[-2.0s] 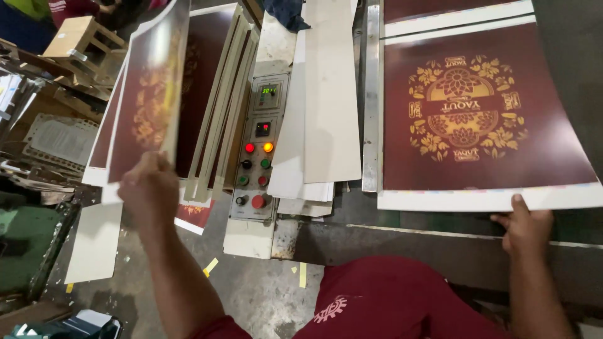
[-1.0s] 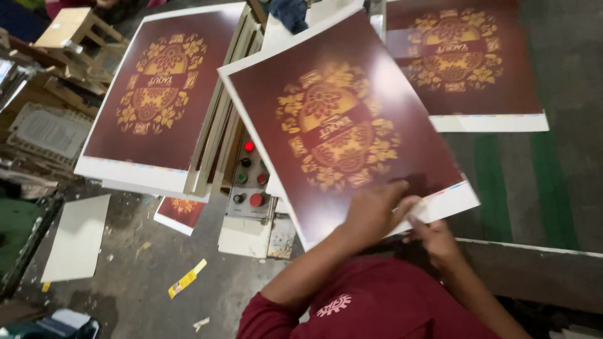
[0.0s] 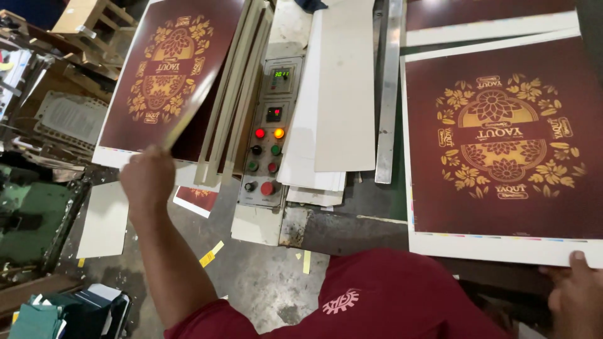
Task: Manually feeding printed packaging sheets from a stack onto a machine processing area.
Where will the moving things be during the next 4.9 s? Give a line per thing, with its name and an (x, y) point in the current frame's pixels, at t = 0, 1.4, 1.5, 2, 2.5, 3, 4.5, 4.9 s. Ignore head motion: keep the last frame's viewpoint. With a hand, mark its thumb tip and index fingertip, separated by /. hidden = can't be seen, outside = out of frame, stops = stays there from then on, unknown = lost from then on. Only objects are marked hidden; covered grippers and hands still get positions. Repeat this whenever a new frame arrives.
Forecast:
maroon and gold printed sheet: (504, 137) (487, 16) (487, 16) (487, 16) (487, 16) hidden hidden hidden
maroon and gold printed sheet: (170, 71) (343, 101) (365, 107) (486, 124) (496, 130) (488, 83) (483, 19) (483, 19)
maroon and gold printed sheet: hidden (171, 69) (171, 69) (171, 69) (177, 68) (207, 103) (495, 135) (500, 132)
maroon and gold printed sheet: hidden hidden hidden hidden hidden (134, 92) (134, 92) (178, 64)
left hand: (164, 150)/(157, 163) (429, 185)/(422, 172) (380, 169)/(378, 152) (207, 158)/(179, 158) (152, 140)/(150, 154) (255, 141)/(253, 147) (203, 165)/(180, 176) (145, 141)/(144, 157)
right hand: (575, 260)/(568, 256) (432, 203)/(426, 199) (458, 203)/(455, 198) (560, 240)/(564, 234) (555, 244)/(562, 236) (537, 188)/(544, 179) (580, 256)/(573, 252) (559, 249)/(567, 242)

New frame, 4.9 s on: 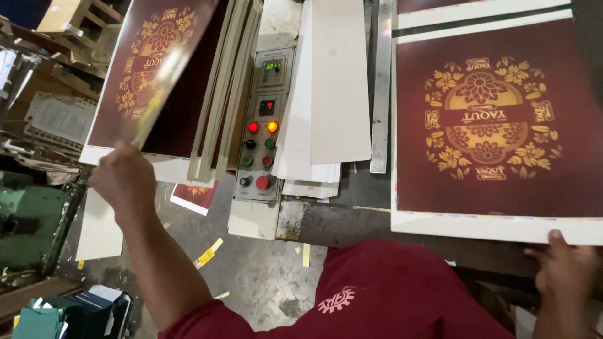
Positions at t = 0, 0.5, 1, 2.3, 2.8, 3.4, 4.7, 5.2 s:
maroon and gold printed sheet: (490, 120) (480, 72) (457, 24) (457, 24) hidden hidden hidden hidden
maroon and gold printed sheet: (155, 64) (197, 100) (309, 113) (491, 123) (481, 85) outside stops
maroon and gold printed sheet: hidden (110, 89) (110, 89) (145, 64) (186, 95) (219, 108) (503, 118) (484, 109)
maroon and gold printed sheet: hidden hidden hidden hidden (102, 80) (102, 80) (102, 80) (142, 83)
left hand: (130, 145)/(131, 162) (260, 150)/(260, 154) (430, 179)/(418, 179) (129, 135)/(132, 149) (277, 141)/(270, 151) (340, 163)/(337, 160) (192, 158)/(170, 162) (179, 133)/(178, 152)
right hand: (553, 233)/(561, 226) (528, 185)/(529, 180) (404, 216)/(400, 208) (573, 243)/(569, 237) (546, 184)/(544, 181) (455, 180)/(455, 166) (589, 242)/(581, 242) (547, 217)/(555, 208)

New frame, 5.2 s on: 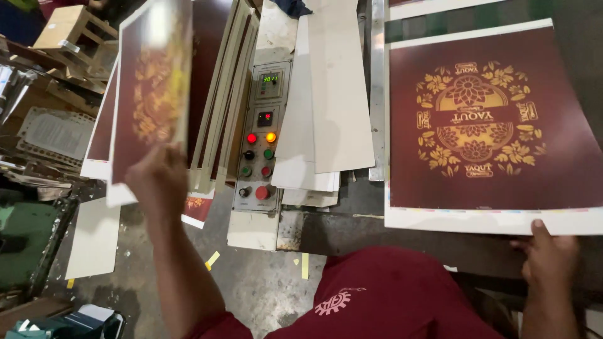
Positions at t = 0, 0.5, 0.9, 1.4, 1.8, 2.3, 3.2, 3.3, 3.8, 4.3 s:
maroon and gold printed sheet: (474, 120) (467, 57) (433, 19) (433, 19) (433, 19) hidden hidden hidden hidden hidden
maroon and gold printed sheet: (153, 94) (178, 117) (220, 106) (369, 101) (446, 118) (466, 113) (429, 37) stops
maroon and gold printed sheet: hidden (117, 86) (117, 86) (117, 86) (117, 86) (150, 75) (254, 124) (280, 121) (393, 106) (477, 125)
left hand: (178, 143)/(176, 161) (264, 160)/(263, 163) (325, 169)/(324, 170) (389, 180)/(388, 158) (192, 156)/(159, 158) (157, 171)/(156, 175) (375, 171)/(371, 172) (400, 174)/(395, 172) (263, 145)/(264, 146) (183, 173)/(165, 172)
right hand: (536, 222)/(543, 214) (525, 125)/(521, 126) (431, 175)/(429, 164) (441, 200)/(433, 199) (518, 226)/(519, 220) (527, 219)/(530, 209) (395, 207)/(392, 192) (390, 217)/(386, 209) (467, 204)/(468, 201) (557, 236)/(554, 234)

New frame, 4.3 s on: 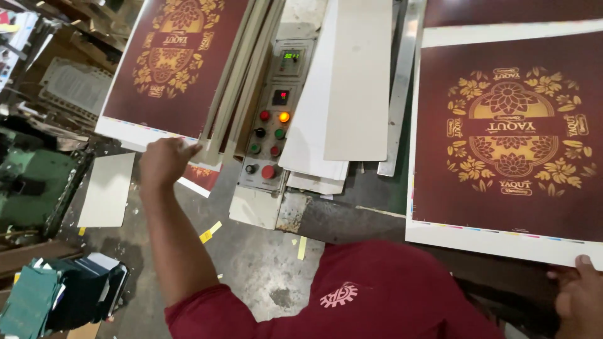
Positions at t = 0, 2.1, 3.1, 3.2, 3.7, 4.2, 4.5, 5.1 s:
maroon and gold printed sheet: (174, 42) (514, 127) (512, 83) (513, 74) (547, 4) stops
maroon and gold printed sheet: hidden (184, 41) (184, 41) (177, 43) (232, 49) (366, 88) (463, 103) (516, 123)
maroon and gold printed sheet: hidden hidden hidden hidden (159, 43) (159, 43) (159, 43) (171, 45)
left hand: (201, 146)/(183, 143) outside (200, 148)/(181, 150) (195, 147)/(182, 148) (287, 135)/(286, 135) (371, 154)/(364, 156) (222, 119)/(205, 117) (156, 119)/(151, 129)
right hand: (580, 261)/(576, 258) (575, 263)/(588, 257) (557, 186)/(559, 181) (554, 185)/(551, 182) (445, 190)/(443, 177) (443, 196)/(438, 196) (520, 220)/(524, 216) (555, 245)/(568, 236)

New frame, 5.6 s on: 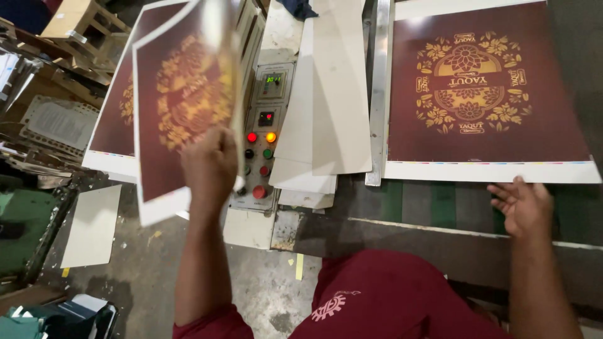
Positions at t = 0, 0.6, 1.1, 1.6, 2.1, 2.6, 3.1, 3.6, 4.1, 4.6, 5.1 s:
maroon and gold printed sheet: (471, 83) (421, 38) (421, 38) (421, 38) hidden hidden hidden hidden hidden hidden hidden
maroon and gold printed sheet: (188, 94) (329, 98) (443, 118) (479, 129) (478, 104) (459, 35) (459, 35) (459, 35) (459, 35) hidden hidden
maroon and gold printed sheet: (122, 99) (122, 99) (122, 99) (154, 76) (198, 88) (301, 106) (384, 121) (463, 131) (488, 140) (476, 106) (456, 66)
maroon and gold printed sheet: hidden hidden hidden hidden (161, 76) (161, 76) (161, 76) (161, 76) (161, 76) (161, 76) (150, 104)
small black control knob: (241, 191) (241, 191) (241, 191) (241, 191) (241, 191) (241, 191) (241, 191) (243, 187) (242, 188) (244, 177) (244, 177)
left hand: (229, 131)/(228, 142) (431, 179)/(422, 172) (214, 136)/(202, 134) (151, 148)/(148, 155) (234, 130)/(233, 143) (385, 173)/(385, 173) (378, 170)/(360, 144) (244, 186)/(235, 189) (247, 185)/(240, 186) (201, 163)/(186, 159) (183, 155)/(174, 157)
right hand: (518, 176)/(515, 173) (410, 210)/(408, 201) (509, 224)/(511, 218) (545, 244)/(547, 240) (533, 205)/(536, 199) (428, 217)/(427, 202) (472, 217)/(466, 212) (546, 256)/(544, 248) (564, 270)/(561, 264) (535, 213)/(536, 205) (530, 194)/(529, 185)

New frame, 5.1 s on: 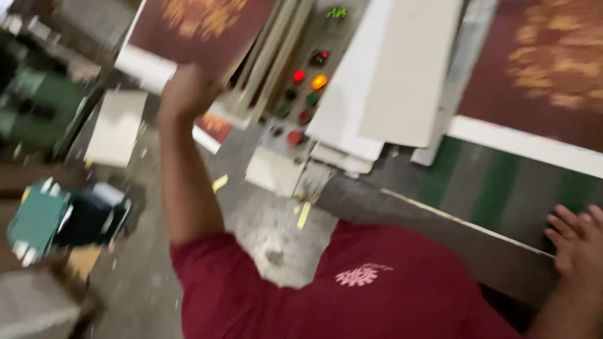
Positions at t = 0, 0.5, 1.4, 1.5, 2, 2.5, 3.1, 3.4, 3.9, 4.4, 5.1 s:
maroon and gold printed sheet: (198, 17) (285, 72) (541, 110) (567, 114) (574, 83) outside outside outside outside outside hidden
maroon and gold printed sheet: hidden hidden (206, 16) (206, 16) outside outside outside outside (575, 61) (602, 71) outside
maroon and gold printed sheet: hidden hidden hidden hidden hidden outside outside outside outside outside (287, 1)
left hand: (223, 86)/(213, 86) (358, 75)/(356, 70) (255, 65)/(223, 53) (248, 78)/(219, 73) (221, 82)/(213, 85) (236, 66)/(234, 82) (364, 105)/(363, 110) (523, 135)/(514, 131) (251, 88)/(217, 72) (228, 102)/(214, 109) (350, 106)/(346, 110)
right hand: (583, 218)/(586, 208) (484, 180)/(484, 171) unknown

